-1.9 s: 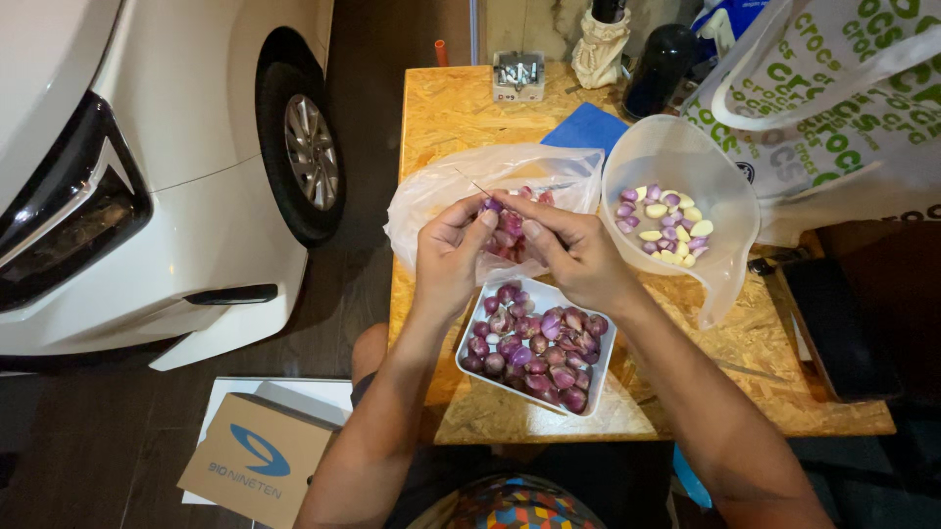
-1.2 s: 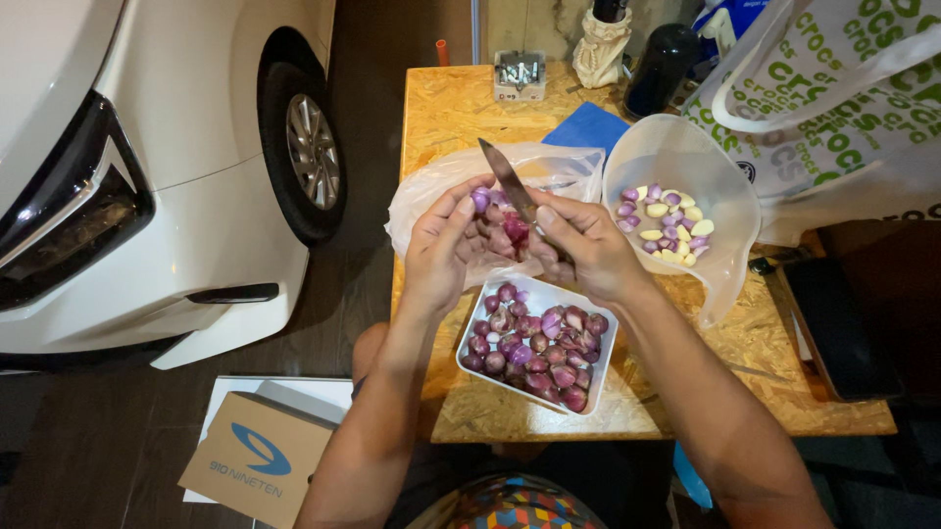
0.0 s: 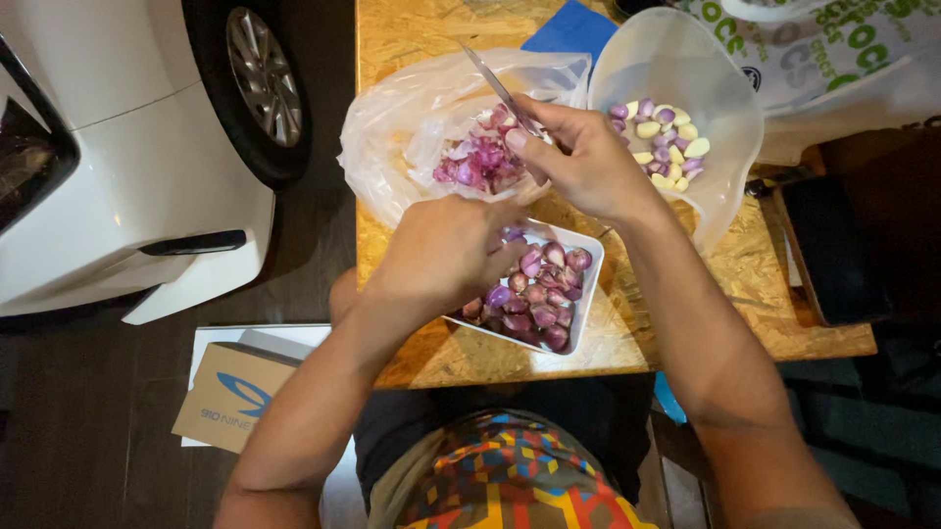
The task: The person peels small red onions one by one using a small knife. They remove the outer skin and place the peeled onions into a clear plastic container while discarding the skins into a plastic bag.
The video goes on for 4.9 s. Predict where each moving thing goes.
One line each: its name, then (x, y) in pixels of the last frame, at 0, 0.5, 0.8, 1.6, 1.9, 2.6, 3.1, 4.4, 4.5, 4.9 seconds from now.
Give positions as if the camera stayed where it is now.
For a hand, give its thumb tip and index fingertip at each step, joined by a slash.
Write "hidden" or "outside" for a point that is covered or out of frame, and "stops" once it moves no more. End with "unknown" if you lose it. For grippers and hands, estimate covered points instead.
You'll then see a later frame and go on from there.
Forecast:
small knife: (504, 97) (500, 110) (506, 94) (476, 155) (473, 151) (481, 117) (496, 110) (464, 141) (473, 145) (470, 147)
small purple onion: (485, 191) (521, 244) stops
small red onion: hidden hidden (535, 271) (480, 186) (461, 156) (470, 143) (460, 144) (460, 157) stops
left hand: (523, 253)/(523, 231) (508, 320)/(523, 314) (513, 289)/(525, 274) (446, 156)/(470, 135) (453, 153)/(474, 147) (455, 159)/(480, 132) (457, 163)/(453, 132) (458, 158)/(459, 124) (466, 154)/(467, 117) (465, 157)/(468, 124)
right hand: (510, 141)/(498, 106) (501, 152)/(485, 131) (516, 134)/(497, 118) (500, 175)/(478, 117) (493, 172)/(470, 114) (519, 138)/(485, 126) (518, 130)/(491, 117) (495, 168)/(470, 109) (503, 172)/(481, 113) (501, 172)/(478, 116)

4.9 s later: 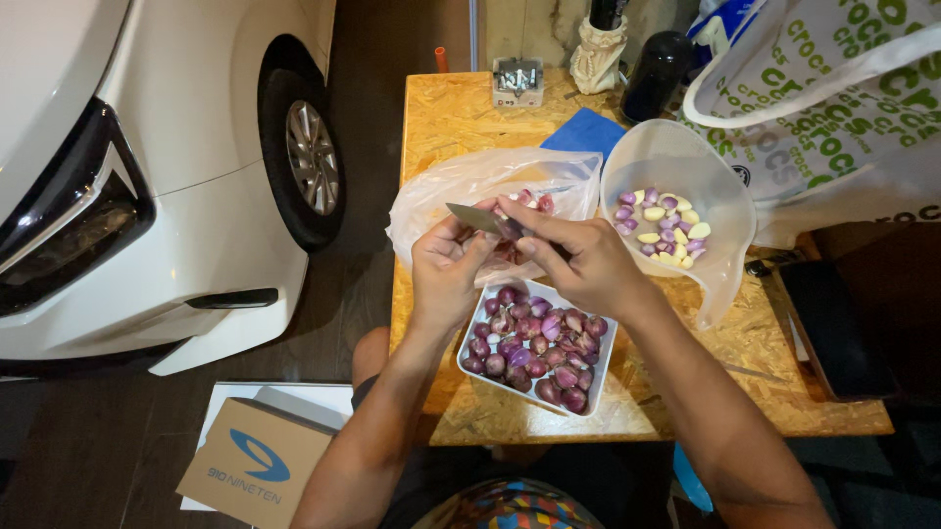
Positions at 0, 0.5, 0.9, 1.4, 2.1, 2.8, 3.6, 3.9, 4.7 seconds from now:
small knife: (497, 225) (513, 197) (520, 203) (535, 192) (509, 207) (492, 219) (524, 195) (527, 191) (516, 189)
small red onion: (490, 235) (503, 222) (493, 215) (471, 211) (481, 212) (488, 227) stops
left hand: (492, 232)/(494, 204) (497, 240)/(501, 210) (475, 222)/(489, 201) (467, 220)/(477, 201) (468, 216)/(489, 206) (477, 218)/(497, 221) (465, 216)/(486, 206) (466, 218)/(494, 222) (468, 206)/(487, 214)
right hand: (523, 246)/(504, 200) (542, 211)/(534, 246) (548, 209)/(537, 237) (563, 198)/(553, 227) (521, 232)/(521, 180) (515, 237)/(503, 206) (551, 212)/(525, 194) (522, 223)/(513, 195) (502, 226)/(503, 226)

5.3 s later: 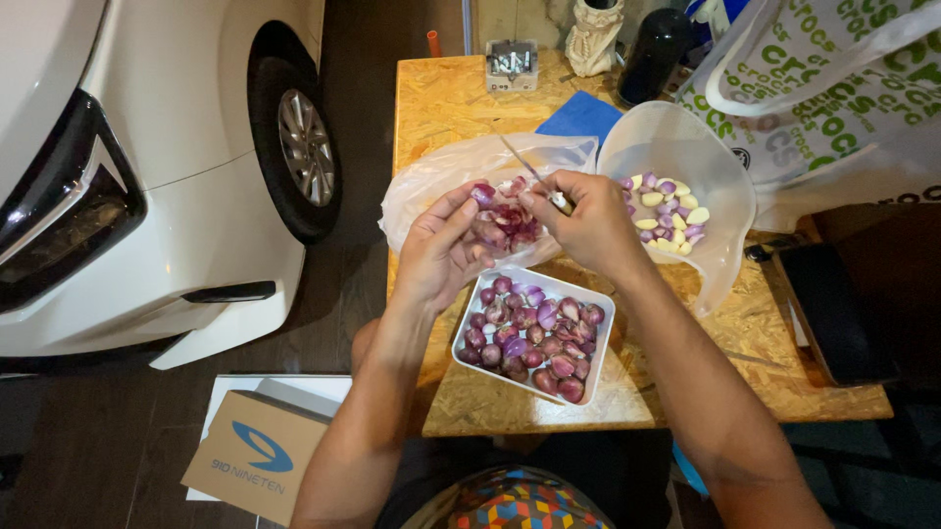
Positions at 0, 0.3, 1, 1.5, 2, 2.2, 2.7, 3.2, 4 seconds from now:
small knife: (538, 176) (524, 176) (477, 212) (482, 205) (499, 191) (501, 190) (498, 188) (512, 180) (477, 197)
right hand: (528, 201)/(536, 202) (522, 210)/(537, 190) (510, 231)/(486, 182) (509, 229)/(487, 186) (531, 207)/(506, 223) (528, 206)/(507, 224) (526, 207)/(497, 199) (536, 191)/(503, 194) (506, 223)/(483, 194)

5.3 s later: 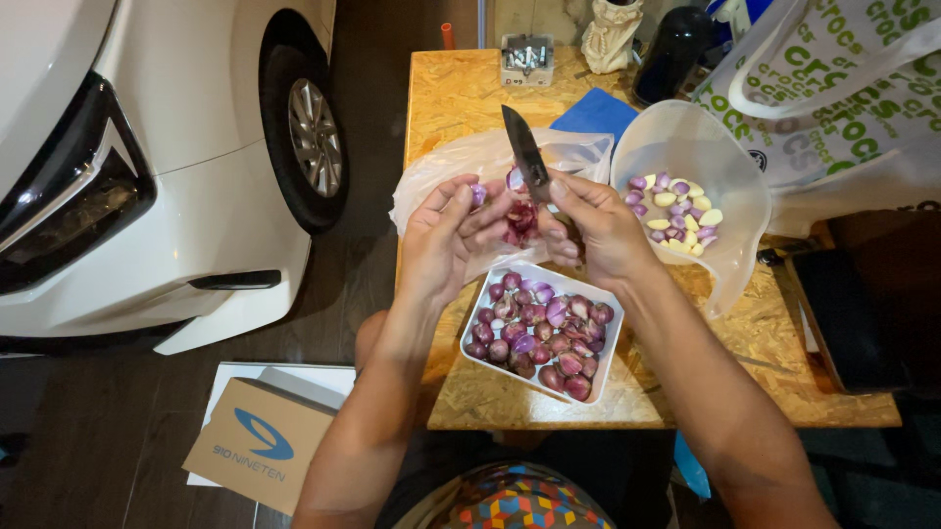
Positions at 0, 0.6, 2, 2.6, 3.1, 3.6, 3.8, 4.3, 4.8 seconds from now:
small knife: (534, 169) (519, 190) (492, 211) (504, 198) (504, 193) (520, 174) (539, 171) (500, 198) (497, 200)
small red onion: (476, 195) (500, 207) (479, 216) (489, 204) (492, 200) (492, 202) stops
left hand: (460, 191)/(475, 182) (495, 211)/(503, 192) (484, 211)/(487, 198) (483, 206)/(494, 191) (491, 208)/(490, 184) (485, 215)/(490, 190) (494, 221)/(492, 194) (482, 213)/(483, 194) (485, 211)/(487, 197)
right hand: (554, 183)/(524, 184) (548, 199)/(525, 210) (520, 232)/(499, 194) (529, 216)/(507, 197) (534, 213)/(507, 195) (547, 201)/(523, 179) (537, 197)/(535, 185) (527, 224)/(508, 183) (529, 225)/(507, 197)

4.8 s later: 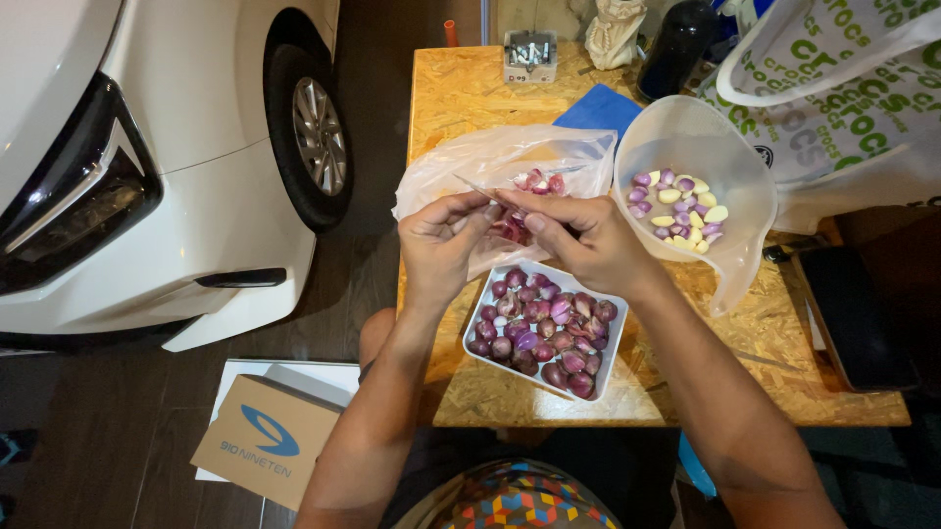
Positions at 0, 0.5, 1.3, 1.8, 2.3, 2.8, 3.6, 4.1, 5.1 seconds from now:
small knife: (498, 198) (492, 195) (503, 180) (508, 202) (563, 161) (508, 196) (487, 196) (490, 196) (494, 211)
small red onion: (496, 207) (486, 197) (482, 204) (498, 219) (515, 207) (489, 200) (487, 206) (490, 205) (490, 222)
left hand: (487, 209)/(489, 196) (486, 199)/(491, 176) (466, 192)/(475, 178) (492, 206)/(504, 194) (493, 207)/(506, 200) (472, 202)/(487, 189) (480, 206)/(494, 189) (483, 211)/(490, 189) (484, 221)/(488, 198)
right hand: (531, 223)/(509, 196) (518, 217)/(501, 186) (515, 220)/(511, 173) (516, 220)/(517, 196) (531, 201)/(528, 194) (528, 218)/(520, 166) (518, 220)/(499, 189) (529, 225)/(508, 196) (524, 233)/(505, 192)

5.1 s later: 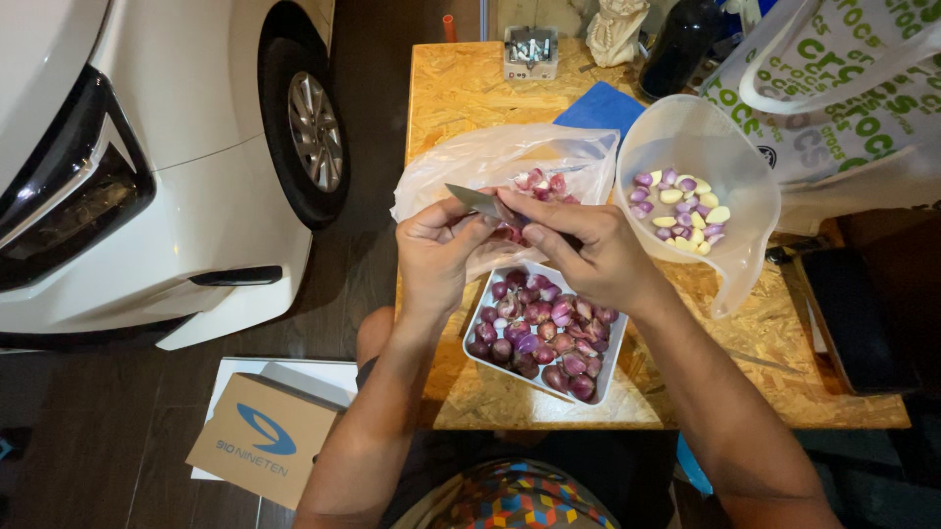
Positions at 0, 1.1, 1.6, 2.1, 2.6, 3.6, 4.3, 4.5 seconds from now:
small knife: (497, 210) (543, 166) (535, 155) (535, 158) (553, 195) (541, 181) (553, 176) (525, 196)
small red onion: (493, 220) (545, 279) hidden hidden hidden hidden hidden hidden
small brownish onion: hidden hidden hidden (562, 341) (513, 221) hidden (513, 313) (513, 313)
small red onion: hidden hidden hidden hidden hidden hidden (513, 218) (488, 201)
left hand: (487, 220)/(491, 196) (535, 276)/(546, 262) (571, 370)/(589, 353) (568, 360)/(581, 332) (495, 224)/(515, 200) (550, 341)/(547, 332) (506, 221)/(529, 203) (479, 193)/(494, 186)
right hand: (528, 232)/(509, 191) (562, 197)/(553, 177) (543, 185)/(571, 180) (534, 184)/(556, 176) (544, 225)/(534, 189) (543, 222)/(535, 197) (569, 191)/(552, 166) (547, 219)/(536, 179)

